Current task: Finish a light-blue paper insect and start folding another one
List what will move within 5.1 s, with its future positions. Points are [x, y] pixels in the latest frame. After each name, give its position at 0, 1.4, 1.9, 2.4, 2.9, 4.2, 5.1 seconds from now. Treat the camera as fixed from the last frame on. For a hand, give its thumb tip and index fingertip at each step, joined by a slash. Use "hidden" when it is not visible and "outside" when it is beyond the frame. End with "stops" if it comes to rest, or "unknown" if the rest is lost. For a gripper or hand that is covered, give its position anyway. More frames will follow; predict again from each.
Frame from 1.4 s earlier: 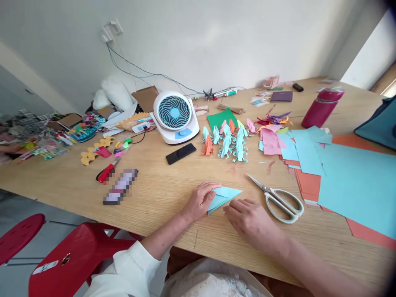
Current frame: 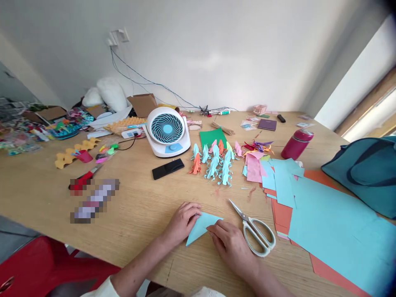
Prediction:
light-blue folded paper triangle: [202, 225] [208, 236] [214, 208] [215, 193] [215, 194] [214, 199] [201, 213]
left hand: [197, 216]/[203, 217] [199, 230]/[204, 228] [211, 205]/[211, 201] [212, 195]/[211, 194] [212, 195]/[213, 190] [212, 206]/[214, 182] [212, 202]/[212, 204]
right hand: [213, 234]/[208, 238] [227, 277]/[219, 293] [236, 197]/[228, 195] [225, 203]/[226, 193] [228, 204]/[228, 192] [224, 212]/[220, 209] [210, 223]/[212, 200]

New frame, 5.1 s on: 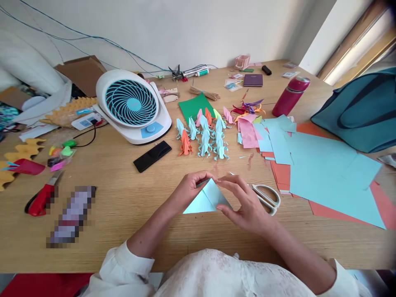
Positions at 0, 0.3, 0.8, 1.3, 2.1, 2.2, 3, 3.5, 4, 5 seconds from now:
light-blue folded paper triangle: [207, 200] [211, 205] [211, 212] [213, 215] [213, 216] [213, 216] [216, 215] [215, 216] [213, 213] [212, 212]
left hand: [216, 184]/[216, 185] [219, 194]/[215, 193] [204, 183]/[208, 185] [203, 206]/[207, 207] [209, 221]/[209, 206] [209, 218]/[209, 206] [214, 206]/[209, 204] [213, 205]/[209, 204] [199, 199]/[195, 200] [196, 197]/[194, 200]
right hand: [219, 207]/[217, 183] [220, 202]/[213, 189] [219, 202]/[210, 198] [218, 201]/[207, 199] [219, 214]/[216, 213] [221, 215]/[219, 213] [226, 204]/[230, 207] [214, 205]/[222, 207] stops

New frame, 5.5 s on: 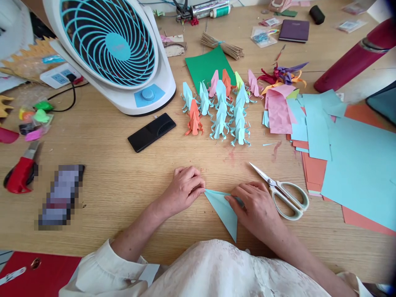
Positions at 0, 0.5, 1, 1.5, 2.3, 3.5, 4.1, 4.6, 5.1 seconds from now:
left hand: [205, 188]/[202, 190] [202, 188]/[202, 189] [203, 188]/[202, 188] [202, 187]/[202, 188] [197, 191]/[207, 188] [215, 225]/[219, 198] [217, 234]/[222, 201] stops
right hand: [229, 196]/[236, 205] [229, 194]/[235, 201] [230, 194]/[235, 200] [230, 194]/[235, 199] [230, 193]/[233, 196] [237, 195]/[235, 198] [243, 199]/[238, 199] [238, 217]/[226, 207] [245, 218]/[234, 210]

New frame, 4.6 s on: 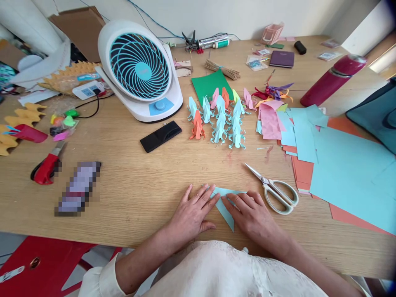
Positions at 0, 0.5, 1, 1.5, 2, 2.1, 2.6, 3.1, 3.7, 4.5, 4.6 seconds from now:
left hand: [216, 226]/[220, 195] [216, 226]/[220, 196] [216, 226]/[220, 197] [218, 222]/[220, 198] [223, 243]/[228, 205] [223, 243]/[229, 206] [222, 242]/[229, 208] [223, 241]/[230, 208] [222, 241]/[230, 208] [224, 241]/[225, 201] [223, 241]/[224, 202]
right hand: [234, 209]/[223, 200] [240, 210]/[231, 204] [246, 205]/[238, 194] [241, 202]/[242, 206] [241, 200]/[246, 204] [242, 198]/[247, 204] [246, 200]/[248, 204] [248, 219]/[232, 212] [244, 218]/[231, 209] [237, 217]/[230, 204] [237, 218]/[231, 205]

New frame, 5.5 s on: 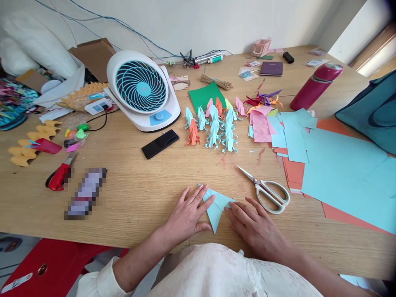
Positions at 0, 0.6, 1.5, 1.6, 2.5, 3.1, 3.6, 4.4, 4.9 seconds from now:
light-blue folded paper triangle: [217, 207] [218, 207] [229, 176] [228, 176] [236, 193] [239, 196] [230, 184] [220, 195] [231, 175]
left hand: [212, 230]/[215, 197] [212, 202]/[210, 193] [227, 182]/[222, 181] [228, 180]/[223, 180] [232, 192]/[224, 194] [234, 197]/[227, 196] [233, 186]/[227, 187] [234, 184]/[225, 186] [226, 173]/[223, 176]
right hand: [236, 223]/[226, 212] [243, 212]/[239, 198] [230, 174]/[236, 179] [228, 175]/[233, 180] [252, 159]/[246, 164] [245, 169]/[244, 175] [232, 185]/[239, 191] [225, 190]/[236, 198] [235, 173]/[241, 184]

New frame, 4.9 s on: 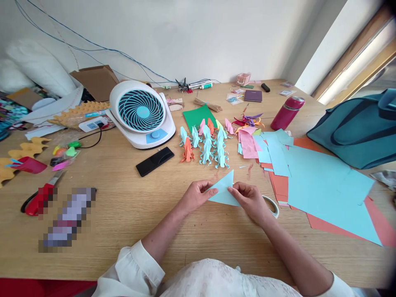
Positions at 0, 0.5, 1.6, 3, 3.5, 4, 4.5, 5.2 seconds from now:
light-blue folded paper triangle: [224, 191] [229, 192] [233, 190] [228, 190] [225, 191] [221, 195] [219, 189] [211, 189]
left hand: [220, 189]/[217, 192] [218, 189]/[213, 194] [212, 185]/[211, 192] [204, 178]/[203, 185] [208, 181]/[207, 184] [216, 188]/[209, 191] [208, 180]/[207, 182] [209, 181]/[207, 181]
right hand: [228, 188]/[234, 198] [225, 193]/[226, 196] [231, 188]/[238, 198] [231, 187]/[228, 192] [229, 189]/[227, 197] [221, 194]/[225, 202] [227, 189]/[228, 196] [237, 183]/[239, 175]

